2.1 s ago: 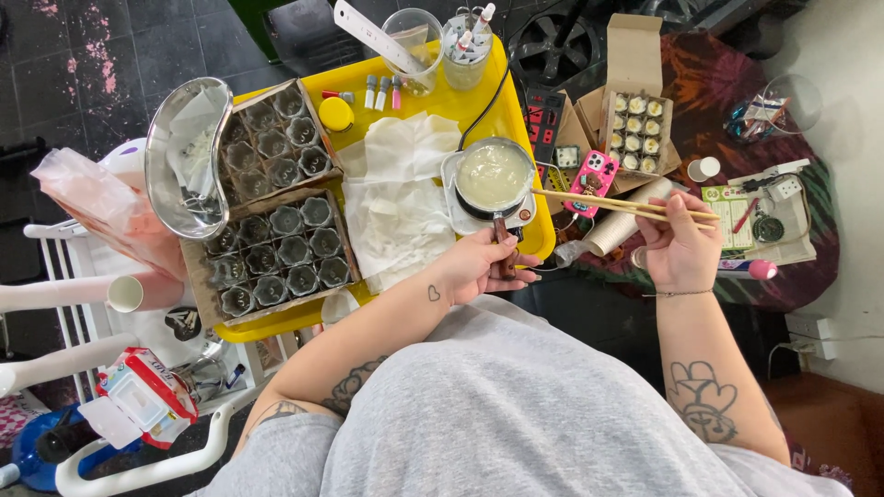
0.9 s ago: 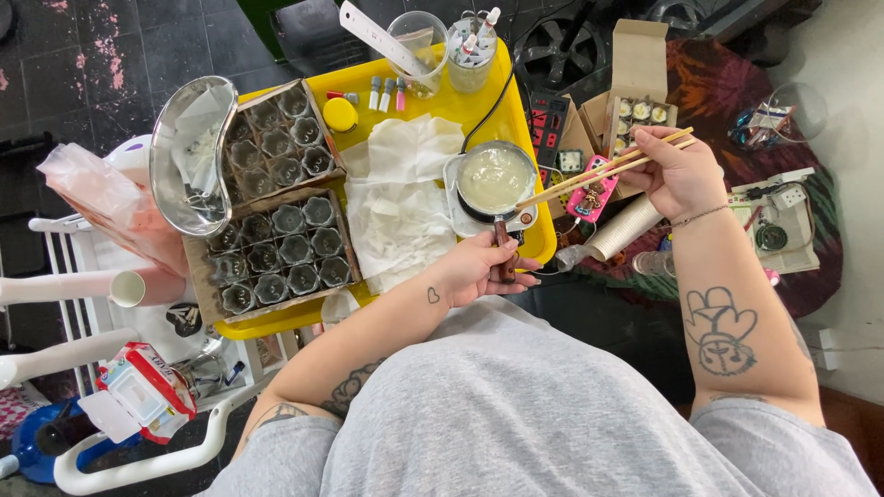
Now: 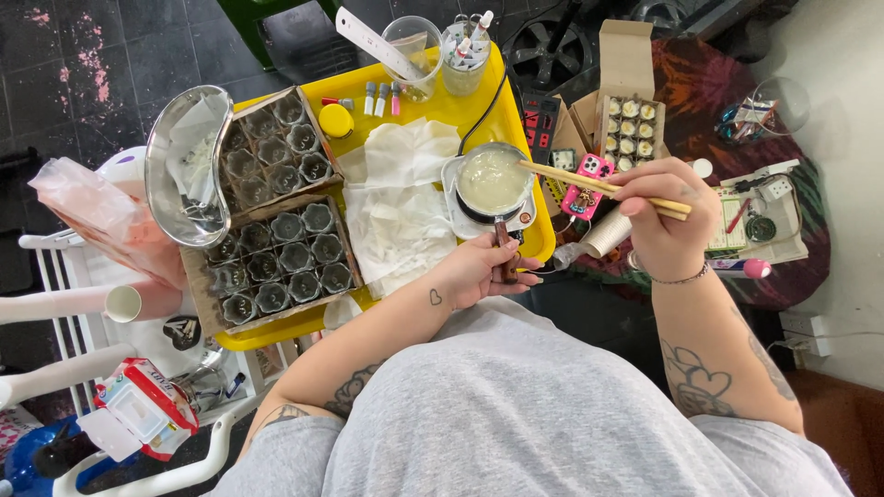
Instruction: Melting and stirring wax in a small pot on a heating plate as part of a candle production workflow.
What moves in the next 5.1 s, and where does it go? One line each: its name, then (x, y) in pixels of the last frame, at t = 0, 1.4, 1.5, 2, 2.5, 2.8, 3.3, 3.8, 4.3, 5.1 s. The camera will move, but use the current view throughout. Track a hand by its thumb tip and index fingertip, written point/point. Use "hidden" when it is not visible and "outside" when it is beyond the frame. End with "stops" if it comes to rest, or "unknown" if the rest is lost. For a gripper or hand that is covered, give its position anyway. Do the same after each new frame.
pair of wooden chopsticks: (605, 189) (542, 188) (542, 202) (526, 181) (527, 162) (535, 168) (483, 137) (481, 116) (549, 113) (496, 134)
right hand: (621, 196)/(626, 187) (549, 188)/(555, 189) (545, 195)/(556, 204) (538, 162)/(549, 172) (512, 149)/(526, 157) (524, 156)/(538, 160) (461, 128)/(486, 131) (456, 89)/(485, 107) (562, 48)/(563, 93) (473, 88)/(499, 110)

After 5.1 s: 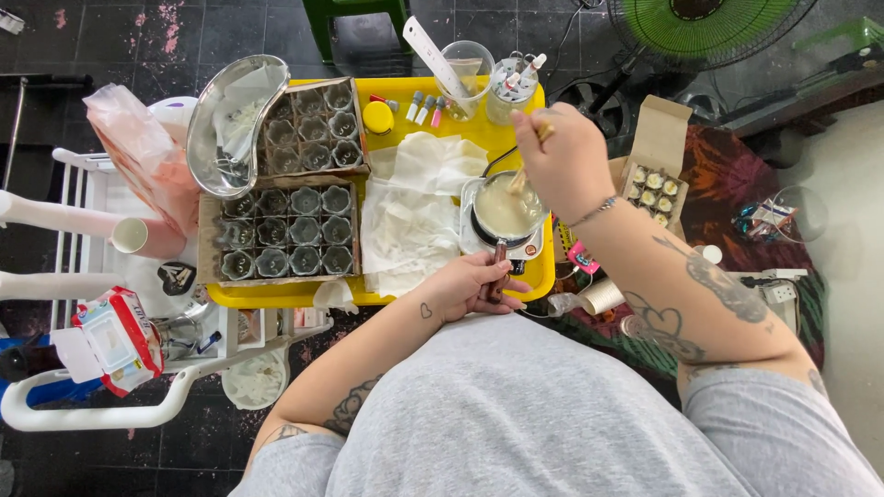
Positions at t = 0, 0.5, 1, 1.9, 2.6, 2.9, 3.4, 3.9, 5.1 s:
pair of wooden chopsticks: (528, 163) (451, 220) (553, 203) (554, 209) (564, 218) (564, 222) (580, 223) (586, 220) (535, 194)
left hand: (505, 262)/(515, 264) (512, 265)/(518, 270) (504, 261)/(517, 263) (503, 262)/(516, 263) (502, 263)/(513, 264) (502, 266)/(515, 265) (499, 263)/(504, 270) (468, 238)/(473, 249) (466, 236)/(463, 236)
right hand: (518, 116)/(536, 142) (417, 205)/(440, 205) (555, 178)/(565, 202) (563, 227)/(564, 221) (571, 214)/(570, 217) (571, 212)/(569, 217) (597, 209)/(590, 221) (624, 218)/(604, 229) (526, 193)/(535, 192)

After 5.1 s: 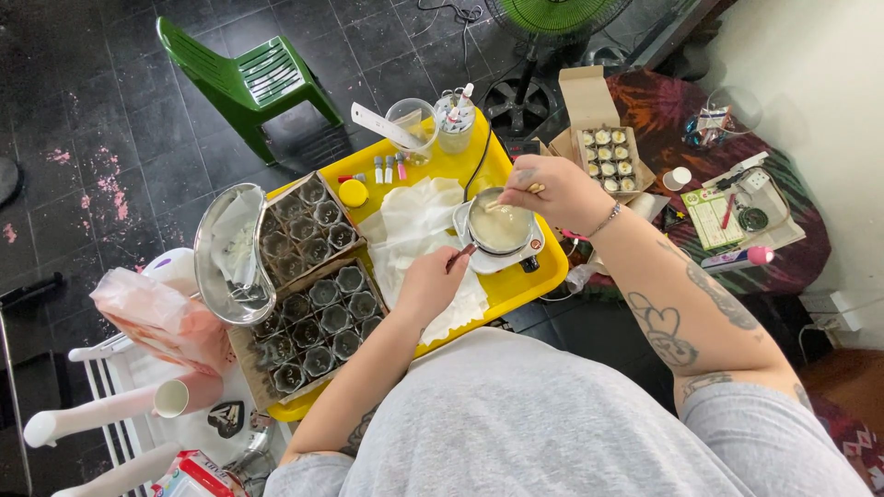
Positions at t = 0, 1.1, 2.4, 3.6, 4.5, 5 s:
pair of wooden chopsticks: (511, 197) (537, 216) (532, 200) (508, 211) (497, 215) (489, 208)
left hand: (466, 260)/(463, 261) (468, 259)/(463, 263) (468, 258)/(461, 263) (466, 258)/(460, 266) (507, 220)/(501, 212) (492, 213)/(484, 207)
right hand: (503, 200)/(510, 195) (522, 209)/(536, 217) (519, 193)/(531, 200) (488, 208)/(502, 210) (524, 230)/(533, 216) (518, 272)/(542, 266)

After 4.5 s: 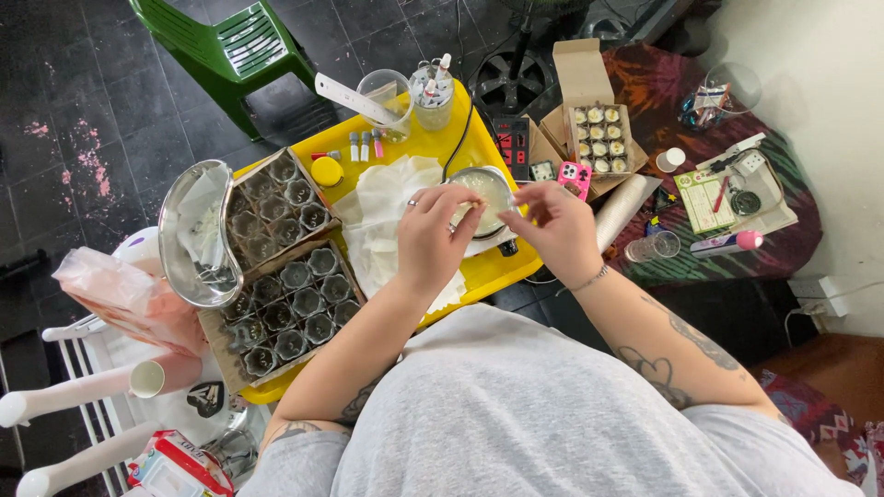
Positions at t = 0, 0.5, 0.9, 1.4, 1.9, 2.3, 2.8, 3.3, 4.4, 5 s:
pair of wooden chopsticks: (472, 206) (465, 198) (461, 198) (463, 199) (482, 211) (488, 193) (494, 195) stops
left hand: (483, 210)/(476, 202) (469, 203)/(459, 197) (466, 203)/(458, 197) (470, 204)/(462, 199) (494, 217)/(487, 209) (474, 221)/(448, 185) (447, 250)/(444, 247) (449, 254)/(442, 256) (442, 265)/(438, 264) (441, 263)/(434, 265)
right hand: (504, 220)/(514, 206) (502, 261)/(528, 256) (516, 252)/(523, 256) (513, 256)/(522, 257) (511, 220)/(521, 180) (483, 195)/(484, 189) (491, 191)/(504, 199) (484, 193)/(499, 199) stops

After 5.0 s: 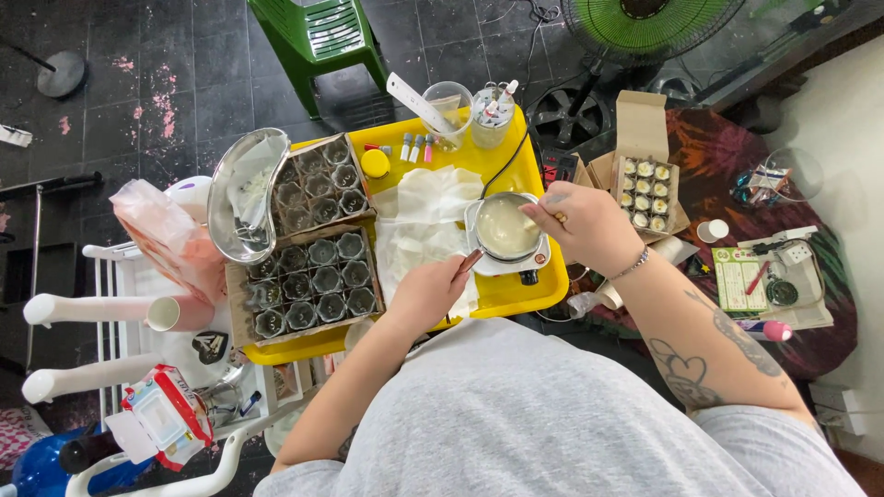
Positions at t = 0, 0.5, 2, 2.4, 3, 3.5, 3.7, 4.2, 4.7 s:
pair of wooden chopsticks: (541, 221) (527, 208) (538, 222) (553, 212) (504, 243) (518, 227) (547, 225) (546, 230) (525, 191)
right hand: (525, 215)/(538, 220) (517, 205)/(531, 210) (540, 206)/(547, 222) (557, 188)/(569, 208) (502, 273)/(518, 256) (520, 240)/(533, 234) (547, 227)/(557, 226) (537, 230)/(553, 231) (504, 172)/(524, 185)

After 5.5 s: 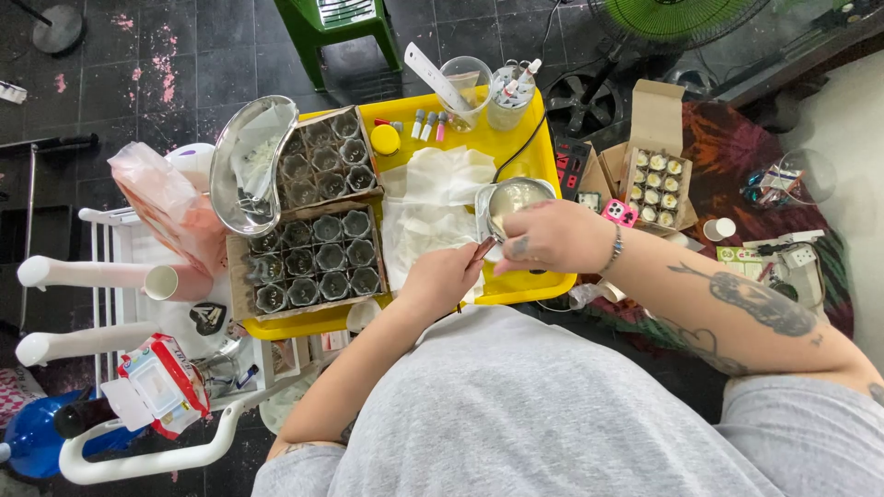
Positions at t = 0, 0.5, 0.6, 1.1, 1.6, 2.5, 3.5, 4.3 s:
pair of wooden chopsticks: (508, 226) (560, 193) (542, 193) (526, 241) (538, 206) (560, 232) (549, 204) (561, 204)
right hand: (503, 279)/(519, 257) (555, 186)/(575, 194) (525, 189)/(546, 193) (527, 279)/(548, 259) (523, 211)/(551, 213) (558, 254)/(578, 245) (539, 210)/(554, 209) (557, 200)/(563, 203)

